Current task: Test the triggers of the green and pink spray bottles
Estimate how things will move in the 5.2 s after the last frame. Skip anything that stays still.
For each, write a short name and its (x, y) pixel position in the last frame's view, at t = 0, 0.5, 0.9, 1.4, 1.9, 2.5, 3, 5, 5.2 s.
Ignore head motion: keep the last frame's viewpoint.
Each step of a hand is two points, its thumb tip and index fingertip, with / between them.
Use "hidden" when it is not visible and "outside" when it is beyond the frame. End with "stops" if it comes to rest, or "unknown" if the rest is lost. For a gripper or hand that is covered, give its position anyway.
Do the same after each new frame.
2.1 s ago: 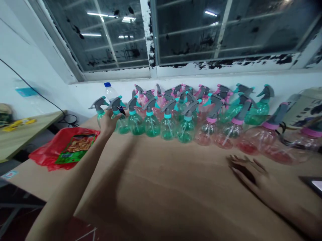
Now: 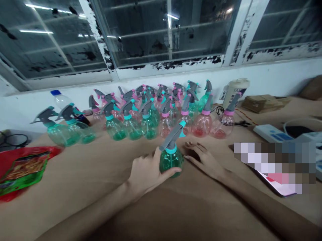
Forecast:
left hand: (177, 169)/(159, 152) (177, 161)/(177, 128) (181, 150)/(182, 137) (175, 145)/(177, 142) (176, 144)/(174, 143) (178, 145)/(179, 140) unknown
right hand: (188, 158)/(185, 148) (188, 156)/(186, 144) (188, 156)/(188, 143) (189, 158)/(189, 144) (191, 156)/(190, 143) (191, 154)/(191, 141) (190, 156)/(191, 141) (190, 159)/(190, 146) (190, 159)/(190, 145)

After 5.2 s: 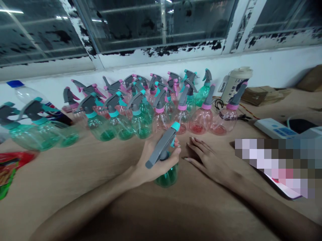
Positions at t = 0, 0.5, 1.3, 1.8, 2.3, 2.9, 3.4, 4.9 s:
green spray bottle with grey trigger: (165, 161) (166, 160) (166, 161) (168, 161) (164, 162) (48, 145) (71, 130) (71, 126)
left hand: (178, 149)/(178, 145) (177, 149)/(176, 141) (181, 148)/(179, 144) (179, 149)/(176, 129) (168, 160)/(166, 154) (44, 139)/(48, 140) (69, 123)/(68, 126) unknown

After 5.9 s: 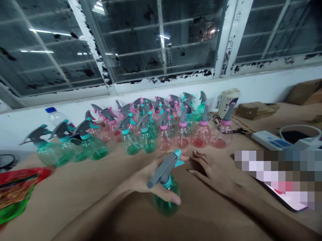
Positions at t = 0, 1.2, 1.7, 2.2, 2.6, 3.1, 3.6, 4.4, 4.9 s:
green spray bottle with grey trigger: hidden hidden (162, 172) (163, 172) (162, 173) (161, 170) (159, 162) stops
right hand: (192, 171)/(192, 158) (196, 170)/(194, 156) (197, 167)/(194, 155) (200, 168)/(197, 156) (211, 168)/(209, 155) (205, 165)/(203, 157) (196, 165)/(194, 156) (198, 166)/(194, 155) (199, 166)/(196, 154)

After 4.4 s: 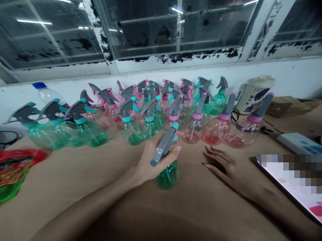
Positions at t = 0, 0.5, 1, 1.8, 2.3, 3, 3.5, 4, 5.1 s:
green spray bottle with grey trigger: (166, 161) (165, 162) (166, 161) (166, 162) (165, 163) (165, 162) (143, 156) (97, 135) (108, 125)
left hand: (178, 148)/(179, 139) (177, 149)/(177, 141) (179, 150)/(178, 143) (179, 148)/(181, 141) (180, 150)/(179, 145) (178, 160)/(175, 129) (148, 160)/(144, 146) (98, 130)/(90, 122) (124, 141)/(125, 135)

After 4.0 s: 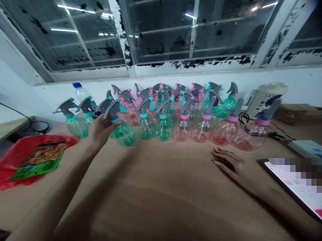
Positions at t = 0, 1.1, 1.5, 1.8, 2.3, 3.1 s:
green spray bottle with grey trigger: (120, 126) (128, 120) stops
green spray bottle with grey trigger: (145, 122) (145, 122) (146, 122) (141, 131) (172, 168) (185, 162)
left hand: (121, 122)/(115, 115) (141, 132)/(142, 128) (152, 124)/(150, 117) (143, 132)/(145, 125) (177, 181)/(186, 166) (180, 174)/(173, 140)

